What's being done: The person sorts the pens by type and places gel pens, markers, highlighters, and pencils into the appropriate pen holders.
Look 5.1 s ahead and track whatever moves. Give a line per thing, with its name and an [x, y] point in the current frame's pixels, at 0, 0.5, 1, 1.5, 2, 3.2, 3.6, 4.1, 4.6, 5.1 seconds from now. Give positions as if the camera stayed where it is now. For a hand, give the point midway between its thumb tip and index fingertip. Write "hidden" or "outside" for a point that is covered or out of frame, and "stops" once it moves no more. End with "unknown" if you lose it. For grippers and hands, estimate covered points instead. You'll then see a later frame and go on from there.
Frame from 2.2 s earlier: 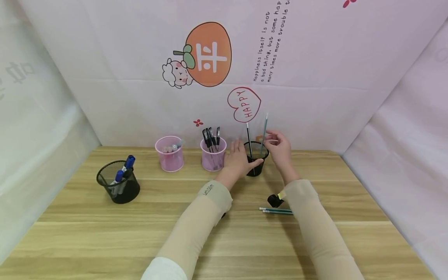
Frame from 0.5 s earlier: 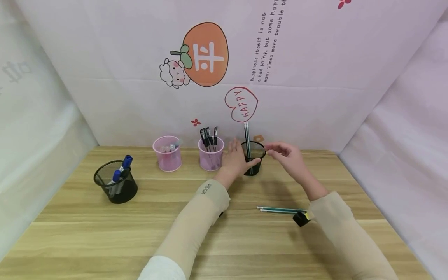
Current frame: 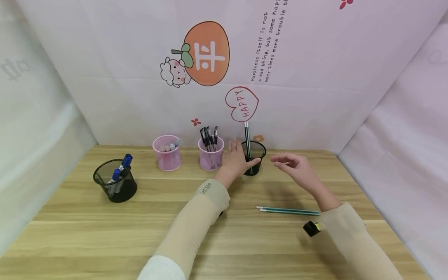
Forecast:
green pencil with white eraser: [288, 209] [288, 209] [288, 209] [287, 209] [289, 207] [290, 196] [291, 179] [289, 167] [287, 148] [282, 134]
right hand: [277, 161] [278, 185] [283, 203] [286, 209] [286, 207] [291, 196] [295, 178] [292, 166] [291, 147] [286, 133]

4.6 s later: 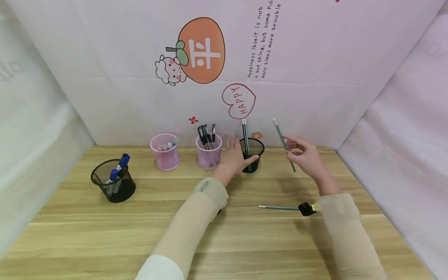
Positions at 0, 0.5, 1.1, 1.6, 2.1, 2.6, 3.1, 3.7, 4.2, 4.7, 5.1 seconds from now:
green pencil with white eraser: [284, 145] [279, 131] [273, 122] [266, 131] [260, 134] [250, 143] hidden hidden hidden hidden hidden
right hand: [289, 144] [283, 130] [278, 123] [271, 131] [265, 134] [264, 135] [262, 134] [263, 136] [266, 144] [275, 163] [279, 179]

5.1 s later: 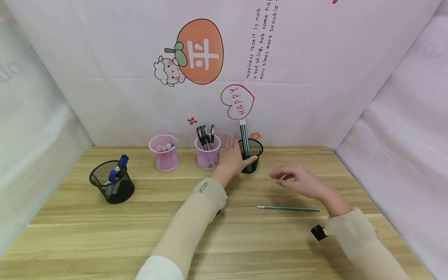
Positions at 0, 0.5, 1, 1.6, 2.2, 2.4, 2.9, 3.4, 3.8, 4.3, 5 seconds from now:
green pencil with white eraser: [289, 208] [289, 208] [289, 208] [288, 208] [289, 208] [288, 206] [290, 192] [288, 169] [284, 153] [280, 135] [268, 124]
right hand: [277, 179] [279, 196] [284, 205] [288, 209] [289, 208] [289, 207] [292, 192] [291, 168] [287, 152] [284, 134] [272, 123]

